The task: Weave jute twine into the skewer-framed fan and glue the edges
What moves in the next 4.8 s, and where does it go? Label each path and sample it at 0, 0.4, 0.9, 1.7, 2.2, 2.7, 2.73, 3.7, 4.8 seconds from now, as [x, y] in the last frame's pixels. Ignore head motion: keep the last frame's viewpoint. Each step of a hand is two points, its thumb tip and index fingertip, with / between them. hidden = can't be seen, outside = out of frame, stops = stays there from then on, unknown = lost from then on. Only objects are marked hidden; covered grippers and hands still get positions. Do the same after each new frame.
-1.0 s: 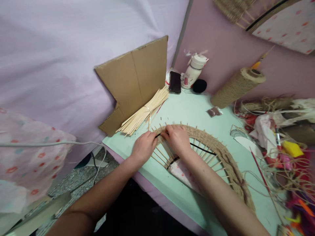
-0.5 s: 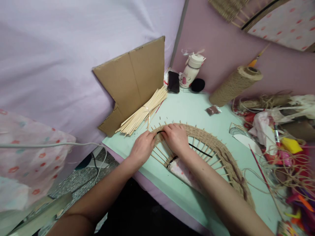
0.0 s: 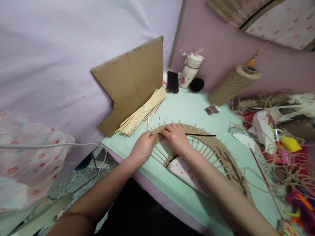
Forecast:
thin black strip: [187, 134] [185, 130] [182, 128] [183, 125] [180, 126] [170, 123] [170, 123] [174, 129] [176, 127]
left hand: [155, 137]/[156, 137] [155, 138]/[156, 137] [155, 138]/[156, 137] [149, 139]/[152, 137] [150, 140]/[153, 139] [148, 143]/[153, 141] [148, 144]/[152, 141] [144, 142]/[148, 133] [152, 142]/[157, 137]
right hand: [162, 135]/[161, 134] [161, 135]/[160, 135] [160, 135]/[160, 136] [164, 132]/[162, 134] [163, 132]/[159, 132] [158, 139]/[154, 136] [158, 139]/[154, 136] [162, 141]/[154, 134] [172, 131]/[167, 128]

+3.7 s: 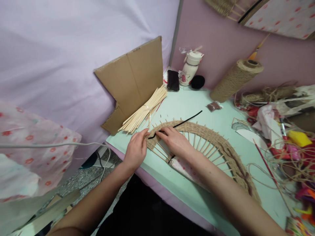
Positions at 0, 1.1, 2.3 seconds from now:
left hand: [146, 139]/[149, 130] [154, 139]/[159, 134] [168, 147]/[164, 133]
right hand: [163, 138]/[156, 132] [173, 128]/[168, 125] [170, 136]/[166, 130]

